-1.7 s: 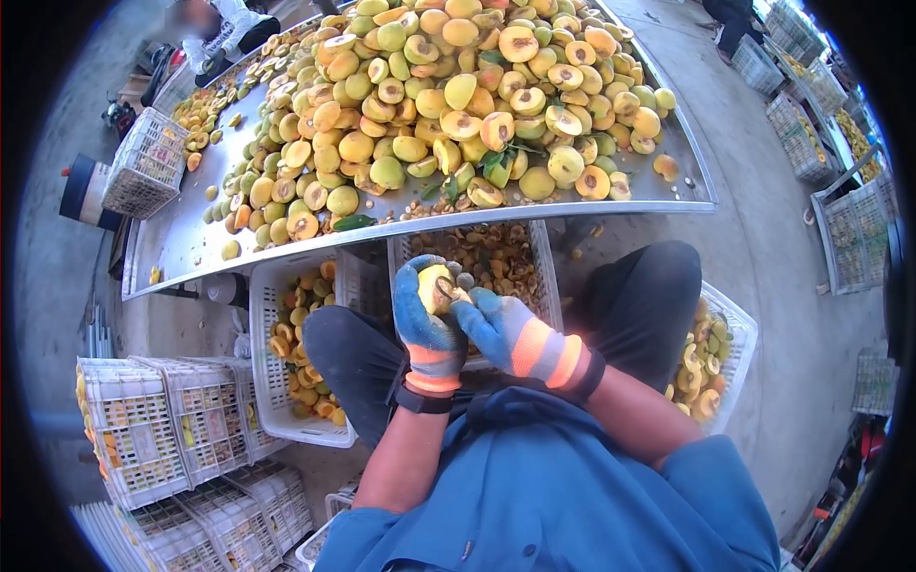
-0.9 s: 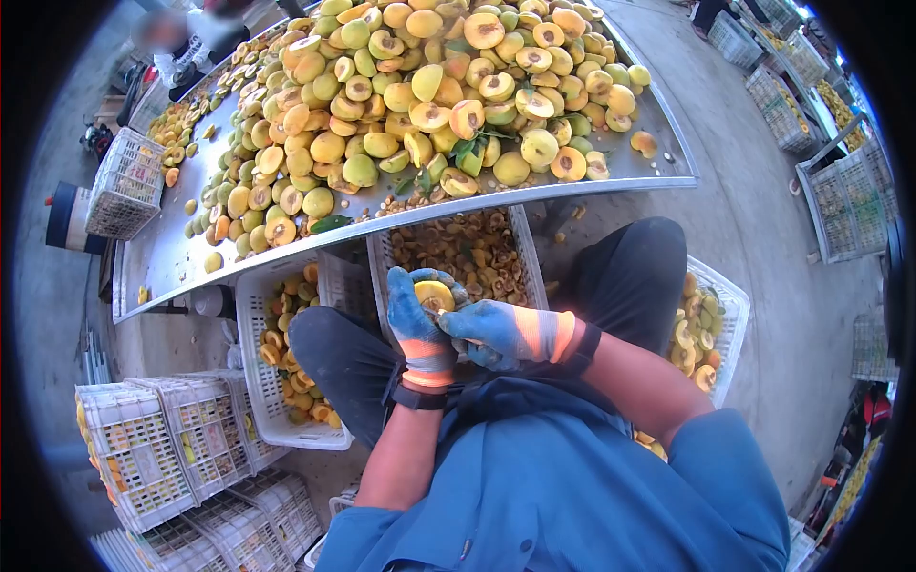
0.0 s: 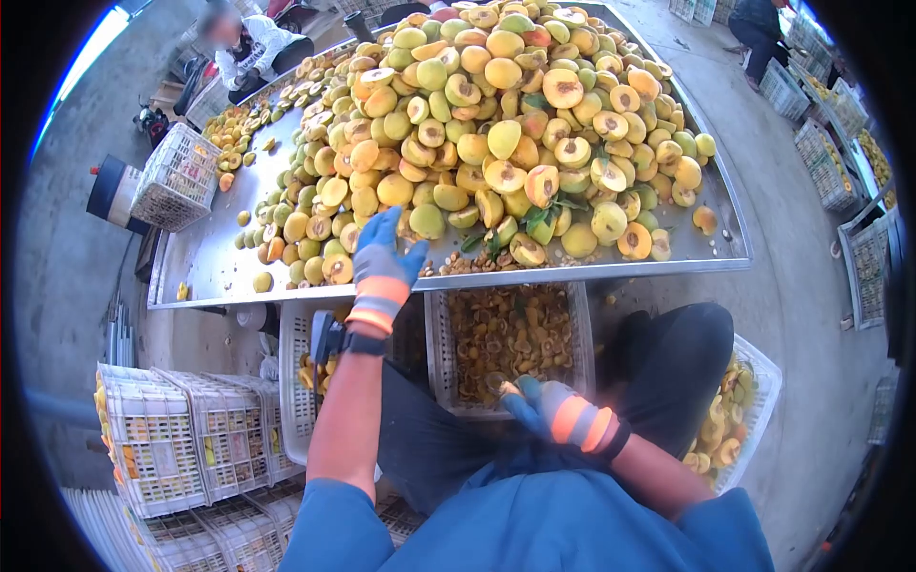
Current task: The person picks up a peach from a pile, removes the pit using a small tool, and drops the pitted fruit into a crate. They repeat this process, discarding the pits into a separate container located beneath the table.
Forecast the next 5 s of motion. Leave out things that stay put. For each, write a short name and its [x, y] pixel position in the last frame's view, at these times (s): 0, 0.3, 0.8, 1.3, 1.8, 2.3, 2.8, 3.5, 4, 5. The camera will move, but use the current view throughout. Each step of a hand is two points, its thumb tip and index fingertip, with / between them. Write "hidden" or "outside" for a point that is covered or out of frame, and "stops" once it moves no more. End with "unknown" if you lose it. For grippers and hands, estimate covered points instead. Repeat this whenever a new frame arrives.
metal loop pitting tool: [507, 388] [522, 367] [498, 343] [513, 370] [507, 379] [498, 379] [500, 395] [512, 399] [521, 401] [530, 383]
green-yellow peach half: [426, 220] [433, 217] [457, 325] [488, 367] [488, 374] [487, 372] [492, 377] [507, 379] [518, 377] [303, 386]
left hand: [417, 246]/[398, 214] [440, 232]/[425, 198] [463, 331]/[467, 304] [473, 382]/[481, 333] [470, 370]/[479, 346] [465, 370]/[479, 351] [466, 369]/[486, 349] [484, 372]/[504, 354] [485, 371]/[515, 355] [298, 370]/[275, 362]
right hand: [509, 398]/[518, 397] [525, 382]/[524, 381] [506, 374]/[502, 362] [515, 397]/[507, 385] [508, 392]/[493, 400] [500, 404]/[492, 393] [502, 396]/[507, 427] [510, 405]/[517, 429] [520, 403]/[525, 429] [526, 386]/[538, 387]

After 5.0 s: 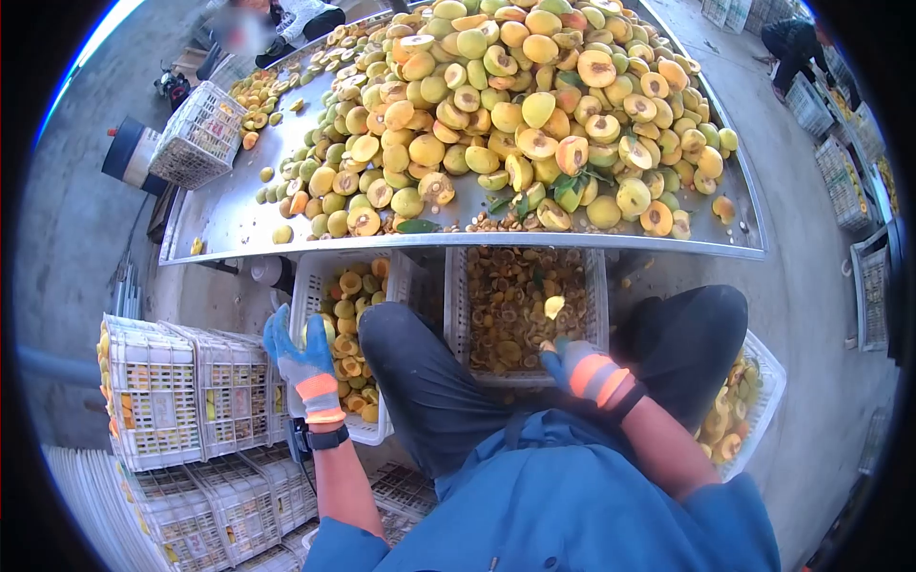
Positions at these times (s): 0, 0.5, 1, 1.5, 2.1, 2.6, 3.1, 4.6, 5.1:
metal loop pitting tool: [548, 346] [541, 340] [544, 292] [562, 320] [548, 358] [572, 351] [553, 350] [530, 355] [533, 360]
blemished yellow peach half: [435, 189] [443, 182] [452, 223] [517, 323] [514, 351] [507, 351] [520, 354] [498, 339] [501, 338]
left hand: [316, 313]/[293, 304] [448, 194]/[433, 166] [471, 233]/[448, 203] [521, 339]/[515, 303] [520, 368]/[515, 338] [512, 369]/[505, 339] [521, 374]/[514, 346] [487, 341]/[503, 336] [483, 342]/[496, 332]
right hand: [544, 348]/[555, 351] [542, 353]/[549, 352] [546, 314]/[546, 312] [566, 344]/[561, 339] [559, 371]/[565, 361] [574, 360]/[576, 358] [559, 363]/[565, 345] [541, 371]/[541, 369] [542, 374]/[544, 368]

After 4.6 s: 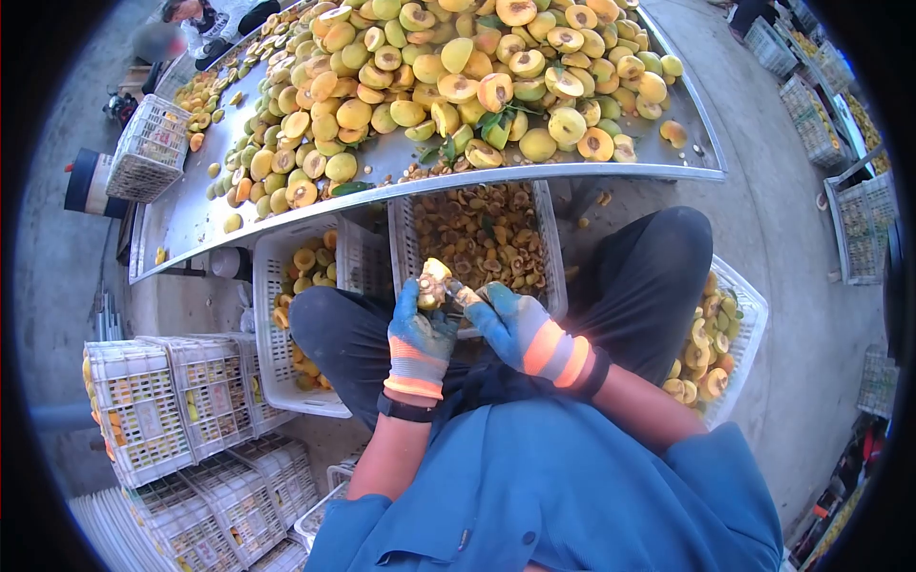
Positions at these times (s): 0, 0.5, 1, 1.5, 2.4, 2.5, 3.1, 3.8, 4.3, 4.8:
metal loop pitting tool: [462, 293] [470, 300] [487, 292] [477, 290] [459, 286] [459, 286] [459, 308] stops
left hand: [418, 285]/[436, 279] [416, 287]/[430, 277] [407, 289]/[427, 286] [415, 290]/[427, 281] [423, 294]/[423, 274] [431, 301]/[422, 276] [440, 319]/[425, 274] [410, 289]/[427, 272] [415, 287]/[436, 278] [427, 278]/[440, 275]
right hand: [475, 308]/[479, 308] [481, 313]/[484, 307] [486, 305]/[491, 298] [483, 300]/[485, 287] [470, 304]/[468, 306] [468, 303]/[466, 308] [479, 336]/[465, 320] [459, 323]/[451, 328] [461, 317]/[454, 322] [460, 327]/[457, 325]

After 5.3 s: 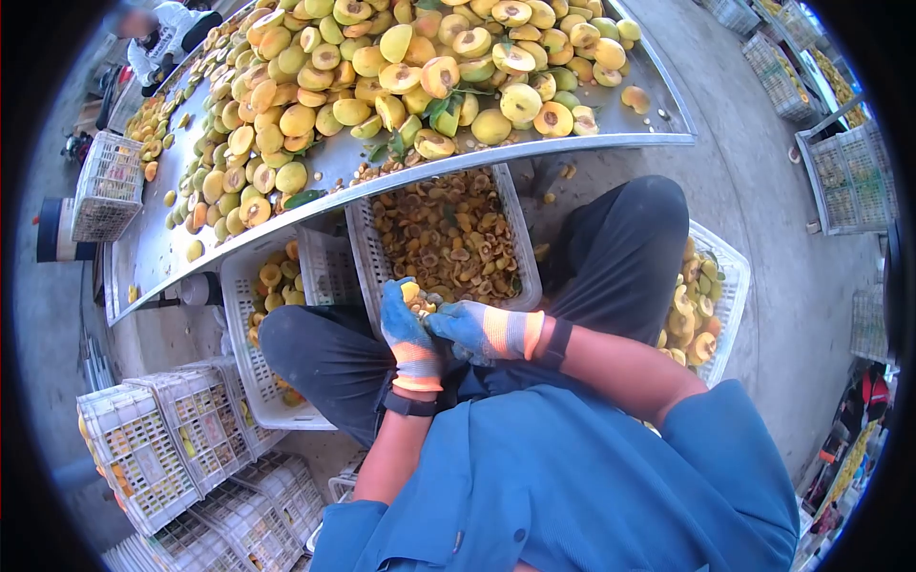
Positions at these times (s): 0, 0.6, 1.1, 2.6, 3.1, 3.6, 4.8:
metal loop pitting tool: [428, 317] [435, 304] [430, 290] [462, 242] [419, 287] [435, 283] [435, 311]
blemished yellow peach half: [415, 297] [386, 297] [223, 320] hidden hidden hidden hidden
red-blushed peach half: hidden hidden hidden [363, 133] [411, 258] [412, 283] [415, 307]
left hand: [394, 286]/[410, 283] [377, 281]/[384, 274] [218, 309]/[216, 299] [358, 150]/[349, 125] [377, 251]/[412, 234] [379, 274]/[412, 255] [381, 269]/[416, 271]
right hand: [427, 323]/[435, 341] [443, 300]/[449, 331] [437, 300]/[441, 314] [470, 260]/[466, 272] [429, 306]/[434, 298] [440, 300]/[452, 298] [438, 320]/[431, 333]

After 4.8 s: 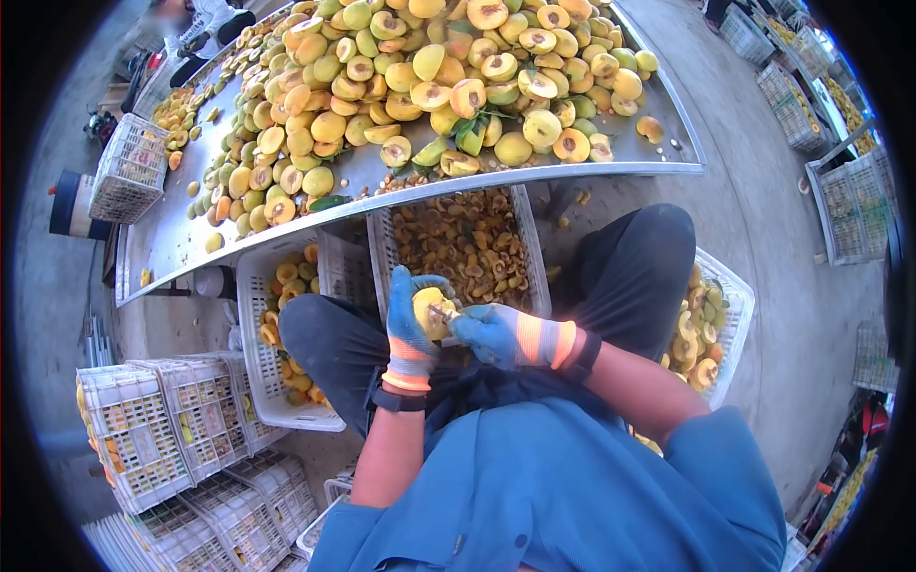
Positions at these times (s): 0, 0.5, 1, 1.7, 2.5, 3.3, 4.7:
metal loop pitting tool: [451, 317] [448, 323] [449, 321] [444, 318] [453, 324] [462, 323] [437, 216]
red-blushed peach half: [432, 312] [435, 308] [437, 308] [433, 304] [449, 302] [434, 301] hidden
small greenish peach half: [395, 150] [395, 150] [395, 150] [395, 150] [395, 150] [395, 150] [378, 208]
left hand: [404, 274]/[436, 279] [412, 289]/[429, 288] [421, 295]/[428, 289] [429, 292]/[427, 288] [429, 285]/[447, 285] [437, 284]/[439, 274] [372, 207]/[379, 179]
right hand: [453, 326]/[445, 338] [449, 343]/[449, 337] [450, 336]/[450, 347] [442, 333]/[445, 344] [456, 321]/[471, 348] [472, 307]/[475, 344] [454, 248]/[434, 233]

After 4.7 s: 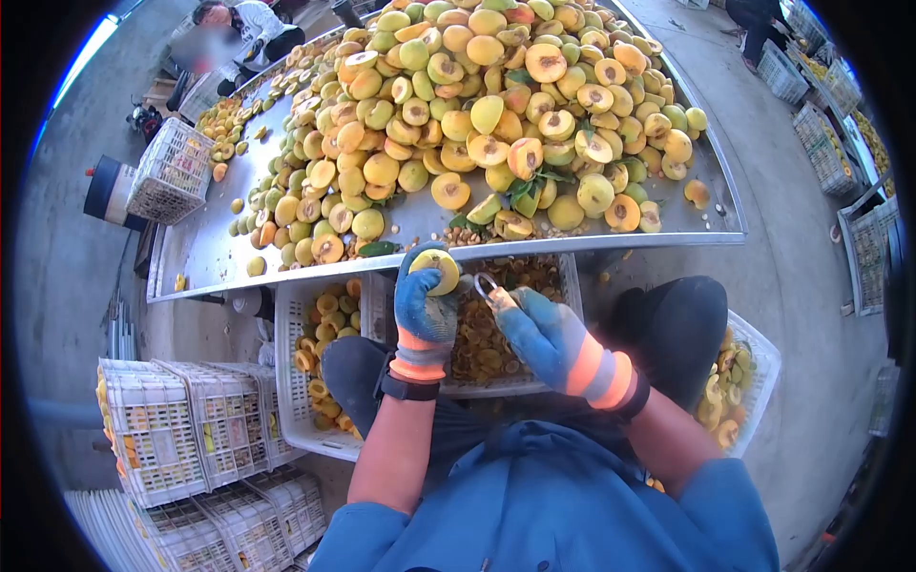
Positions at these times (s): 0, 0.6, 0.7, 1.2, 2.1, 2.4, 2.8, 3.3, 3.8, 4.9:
metal loop pitting tool: [495, 296] [472, 352] [472, 357] [475, 365] [474, 371] [479, 375] [479, 381] [483, 390] [496, 387] [536, 349]
small greenish peach half: [434, 272] [451, 355] [452, 357] [458, 361] [461, 363] [467, 368] [467, 370] [478, 370] [484, 365] hidden
left hand: [429, 275]/[437, 245] [462, 343]/[457, 329] [461, 347]/[457, 337] [442, 349]/[459, 339] [452, 348]/[467, 345] [450, 347]/[471, 348] [436, 344]/[473, 350] [441, 342]/[485, 356] [461, 331]/[493, 350] [518, 223]/[490, 228]
right hand: [510, 330]/[492, 312] [483, 382]/[468, 362] [481, 386]/[469, 369] [485, 391]/[478, 379] [487, 397]/[473, 384] [479, 386]/[482, 399] [477, 388]/[486, 411] [486, 383]/[497, 414] [500, 379]/[508, 408] [545, 376]/[532, 350]

